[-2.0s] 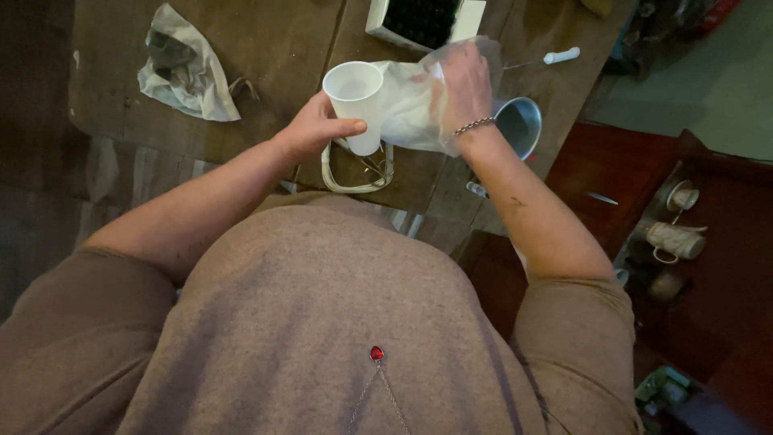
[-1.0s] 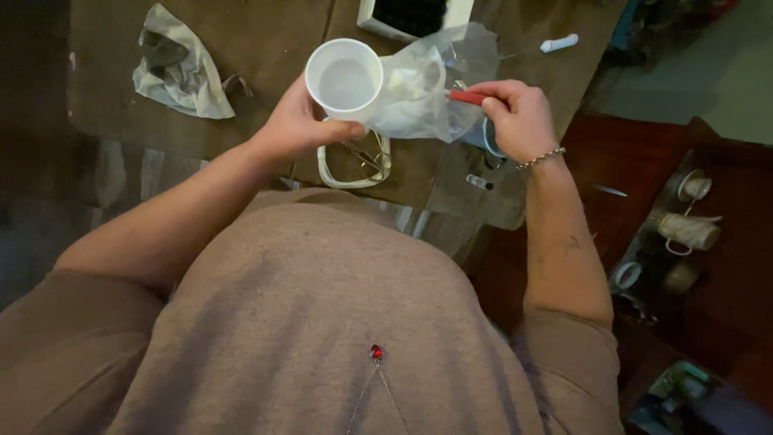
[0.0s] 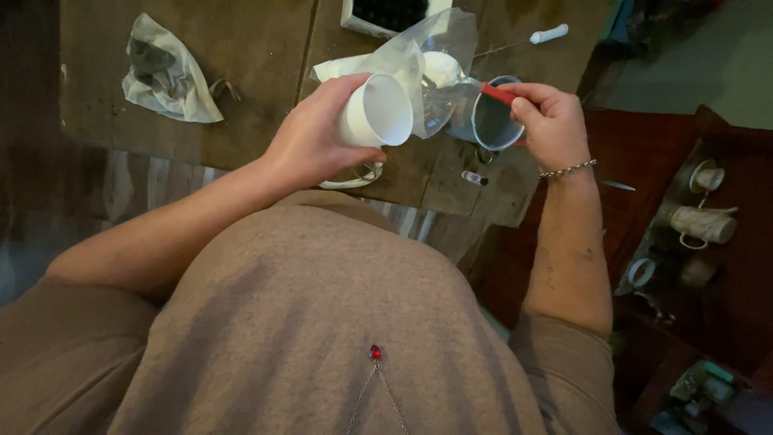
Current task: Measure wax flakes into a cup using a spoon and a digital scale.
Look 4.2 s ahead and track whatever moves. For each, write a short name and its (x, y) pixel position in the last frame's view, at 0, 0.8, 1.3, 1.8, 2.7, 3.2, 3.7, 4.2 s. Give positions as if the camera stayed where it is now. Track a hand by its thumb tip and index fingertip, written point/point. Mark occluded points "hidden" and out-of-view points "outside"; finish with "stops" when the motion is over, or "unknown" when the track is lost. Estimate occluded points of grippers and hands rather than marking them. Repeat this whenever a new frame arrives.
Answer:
white plastic cup: (376, 111) (392, 108) (378, 101) (319, 91) (325, 93) (323, 80) (368, 102) (376, 108)
red-handled metal spoon: (482, 87) (495, 100) (436, 120) (425, 67) (403, 86) (427, 90) (481, 93) (486, 98)
left hand: (380, 159)/(373, 78) (398, 157)/(390, 73) (387, 150)/(373, 62) (333, 127)/(324, 78) (331, 111)/(339, 79) (339, 123)/(327, 65) (376, 148)/(367, 70) (385, 156)/(373, 74)
right hand: (515, 105)/(503, 94) (537, 118)/(525, 101) (477, 136)/(462, 121) (449, 67)/(440, 60) (414, 85)/(408, 84) (464, 98)/(451, 86) (513, 109)/(501, 97) (519, 116)/(508, 102)

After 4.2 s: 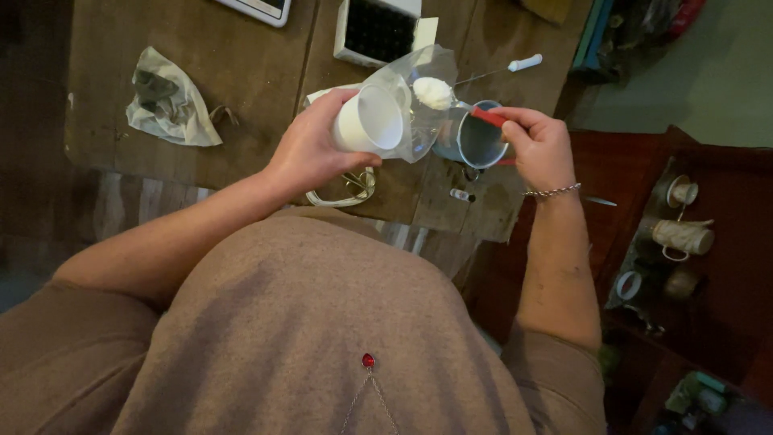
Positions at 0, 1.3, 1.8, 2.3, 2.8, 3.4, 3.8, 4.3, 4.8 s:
white plastic cup: (368, 121) (311, 100) (302, 113) (299, 108) (316, 105) (366, 127) (374, 127) (370, 120) (329, 116)
red-handled metal spoon: (472, 111) (450, 92) (383, 92) (386, 110) (428, 117) (469, 120) (492, 116) (405, 135) (452, 107)
left hand: (378, 166)/(365, 90) (327, 137)/(310, 86) (313, 133)/(319, 102) (310, 127)/(315, 92) (335, 144)/(310, 83) (376, 167)/(363, 101) (381, 167)/(367, 99) (382, 166)/(364, 89) (346, 154)/(323, 106)
right hand: (504, 127)/(493, 114) (497, 100)/(481, 94) (385, 91)/(389, 91) (406, 110)/(397, 105) (462, 127)/(451, 117) (498, 135)/(488, 123) (526, 134)/(515, 120) (442, 148)/(427, 135) (482, 111)/(475, 102)

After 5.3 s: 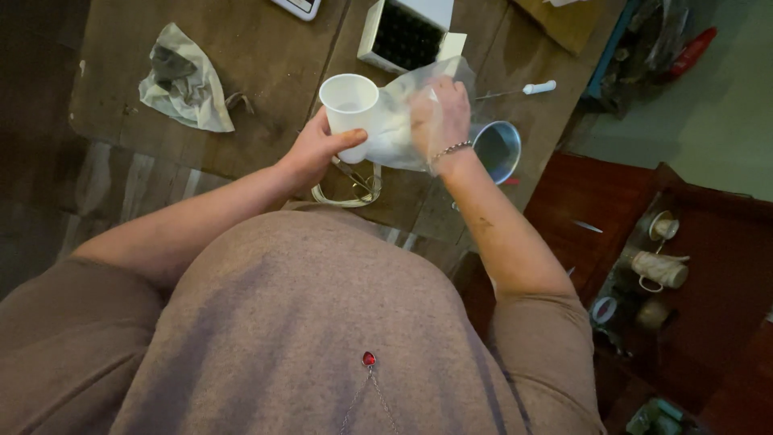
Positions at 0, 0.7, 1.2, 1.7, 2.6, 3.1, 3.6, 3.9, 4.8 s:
white plastic cup: (350, 112) (356, 104) (373, 101) (388, 115) (398, 114) (342, 108) (329, 109) (337, 108) (376, 117)
red-handled metal spoon: (417, 100) (434, 123) (471, 130) (490, 127) (433, 130) (464, 118) (419, 112) (399, 110) (471, 125)
left hand: (360, 134)/(361, 105) (365, 125)/(367, 97) (382, 142)/(373, 81) (394, 153)/(386, 91) (404, 157)/(397, 87) (356, 145)/(338, 92) (347, 141)/(348, 111) (354, 138)/(352, 107) (385, 155)/(374, 99)
right hand: (410, 102)/(416, 106) (452, 130)/(442, 118) (500, 146)/(490, 135) (520, 145)/(511, 132) (468, 141)/(455, 126) (500, 129)/(491, 120) (408, 99)/(409, 103) (416, 111)/(408, 111) (499, 141)/(491, 129)

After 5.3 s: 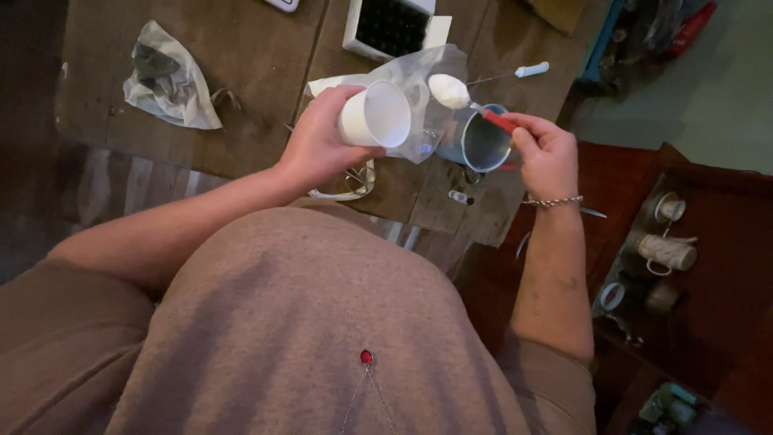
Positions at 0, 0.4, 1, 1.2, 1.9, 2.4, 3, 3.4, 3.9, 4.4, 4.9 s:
white plastic cup: (374, 116) (383, 114) (365, 107) (342, 113) (331, 106) (332, 107) (347, 117) (359, 120) (368, 126) (378, 121) (347, 109)
red-handled metal spoon: (486, 114) (484, 117) (481, 115) (463, 109) (398, 96) (400, 114) (438, 122) (462, 120) (486, 124) (424, 130) (494, 116)
left hand: (383, 154)/(368, 93) (388, 153)/(373, 92) (374, 145)/(353, 85) (356, 152)/(340, 97) (349, 142)/(344, 107) (350, 144)/(343, 107) (361, 156)/(347, 94) (370, 161)/(358, 101) (373, 163)/(361, 104) (384, 161)/(371, 96) (359, 150)/(342, 96)
right hand: (515, 132)/(506, 118) (519, 134)/(508, 118) (523, 144)/(506, 124) (506, 122)/(492, 110) (401, 110)/(398, 107) (417, 118)/(407, 112) (469, 134)/(458, 123) (490, 134)/(481, 123) (517, 140)/(509, 125) (463, 142)/(451, 128) (533, 143)/(523, 130)

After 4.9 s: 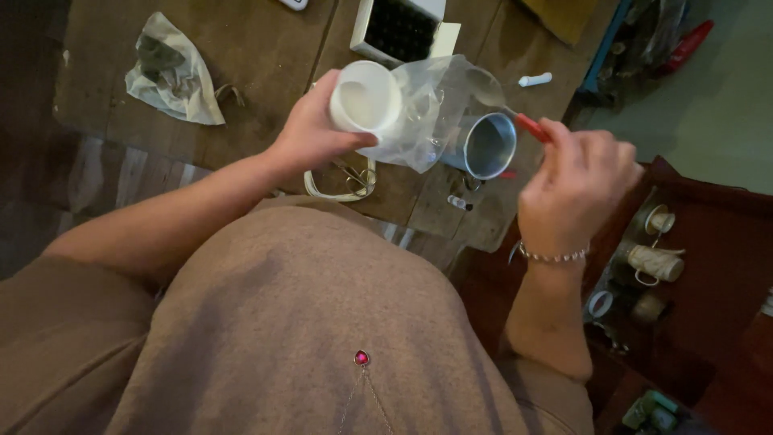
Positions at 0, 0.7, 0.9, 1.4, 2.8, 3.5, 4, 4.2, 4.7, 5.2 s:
white plastic cup: (365, 98) (328, 104) (334, 102) (336, 104) (378, 118) (385, 118) (387, 118) (387, 117) (373, 108) (319, 108)
red-handled metal spoon: (517, 117) (411, 85) (409, 90) (409, 111) (475, 122) (498, 114) (509, 117) (470, 126) (486, 122) (423, 84)
left hand: (373, 140)/(360, 83) (347, 139)/(348, 109) (351, 136)/(353, 106) (354, 140)/(356, 107) (386, 158)/(375, 95) (388, 158)/(379, 95) (391, 157)/(381, 97) (393, 156)/(382, 93) (383, 148)/(368, 83) (342, 148)/(340, 115)
right hand: (554, 148)/(545, 134) (409, 98)/(403, 93) (410, 99)/(401, 98) (426, 115)/(406, 109) (503, 139)/(494, 127) (525, 132)/(518, 118) (541, 136)/(533, 120) (508, 141)/(495, 126) (536, 146)/(524, 134) (429, 81)/(431, 84)

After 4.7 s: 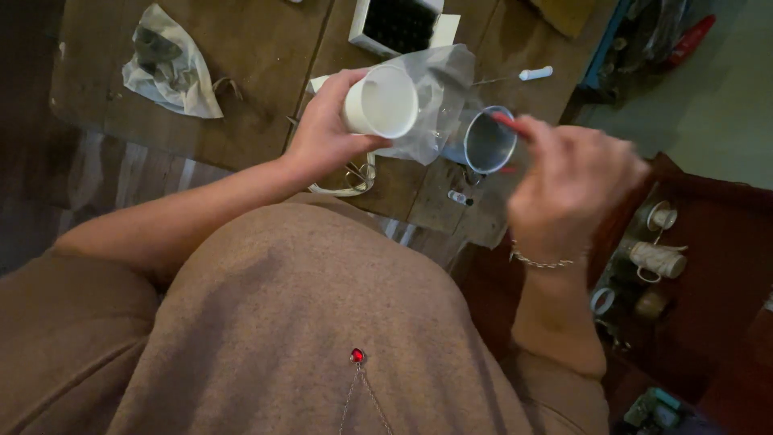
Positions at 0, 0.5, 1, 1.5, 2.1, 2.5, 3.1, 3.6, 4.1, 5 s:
white plastic cup: (380, 103) (326, 102) (336, 104) (343, 106) (354, 111) (373, 113) (386, 116) (394, 117) (401, 108) (334, 112)
red-handled metal spoon: (495, 116) (430, 79) (408, 88) (404, 108) (442, 118) (463, 122) (487, 119) (519, 122) (444, 123) (431, 84)
left hand: (390, 143)/(376, 77) (348, 142)/(347, 109) (356, 142)/(356, 115) (359, 142)/(361, 112) (364, 153)/(355, 89) (382, 154)/(375, 89) (390, 157)/(381, 90) (395, 155)/(386, 93) (403, 150)/(392, 80) (350, 153)/(347, 116)
right hand: (545, 141)/(533, 128) (437, 76)/(439, 79) (408, 101)/(403, 89) (414, 106)/(411, 104) (461, 127)/(450, 115) (492, 136)/(482, 124) (516, 139)/(507, 125) (549, 141)/(542, 124) (483, 137)/(472, 124) (424, 91)/(423, 86)

